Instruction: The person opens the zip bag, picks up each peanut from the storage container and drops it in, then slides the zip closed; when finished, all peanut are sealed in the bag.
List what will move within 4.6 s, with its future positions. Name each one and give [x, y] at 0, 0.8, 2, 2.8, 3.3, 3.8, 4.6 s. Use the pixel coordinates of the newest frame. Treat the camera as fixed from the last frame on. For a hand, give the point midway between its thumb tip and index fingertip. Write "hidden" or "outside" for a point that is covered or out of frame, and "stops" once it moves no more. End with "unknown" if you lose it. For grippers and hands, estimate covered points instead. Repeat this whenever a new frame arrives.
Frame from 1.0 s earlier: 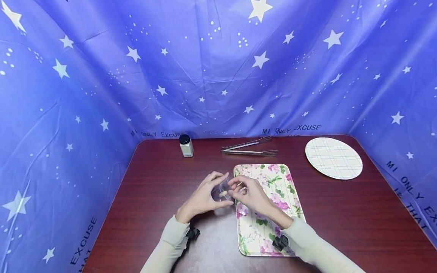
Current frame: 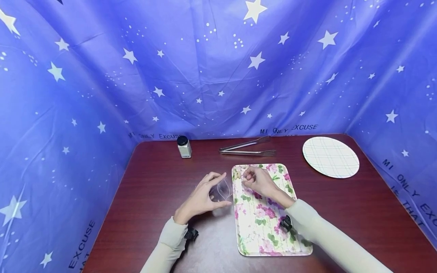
peanut in shell: [244, 184] [244, 182] [232, 187] [215, 197] stops
right hand: [248, 181] [248, 184] [235, 189] [239, 188] [248, 183] [245, 175] [245, 177]

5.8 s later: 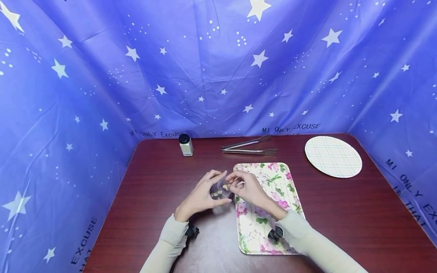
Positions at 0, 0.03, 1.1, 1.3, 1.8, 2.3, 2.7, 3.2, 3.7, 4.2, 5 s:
peanut in shell: [237, 173] [237, 173] [237, 173] [237, 173] [237, 172] [239, 174] [233, 183] [225, 192] hidden hidden hidden
left hand: [232, 187] [232, 187] [232, 187] [232, 187] [232, 187] [233, 187] [233, 187] [233, 188] [236, 189] [235, 189] [221, 179]
right hand: [231, 185] [231, 185] [244, 174] [241, 173] [240, 173] [244, 175] [237, 185] [235, 186] [231, 187] [232, 191] [230, 181]

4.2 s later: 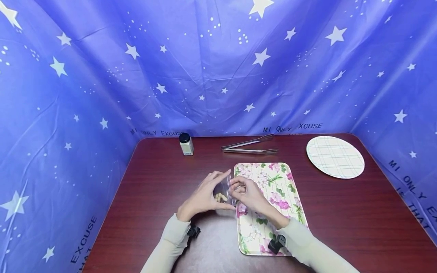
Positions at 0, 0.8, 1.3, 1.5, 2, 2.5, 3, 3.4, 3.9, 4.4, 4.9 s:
clear plastic zip bag: [221, 193] [218, 194] [217, 194] [217, 194] [216, 195] [214, 193] [213, 192] [213, 191] [210, 191] [212, 194] [207, 189]
left hand: [235, 190] [221, 179] [222, 175] [221, 175] [219, 175] [217, 174] [214, 172] [213, 172] [212, 171] [208, 179] [204, 173]
right hand: [232, 191] [231, 181] [226, 179] [223, 177] [223, 178] [227, 181] [231, 184] [234, 188] [233, 185] [231, 180] [229, 176]

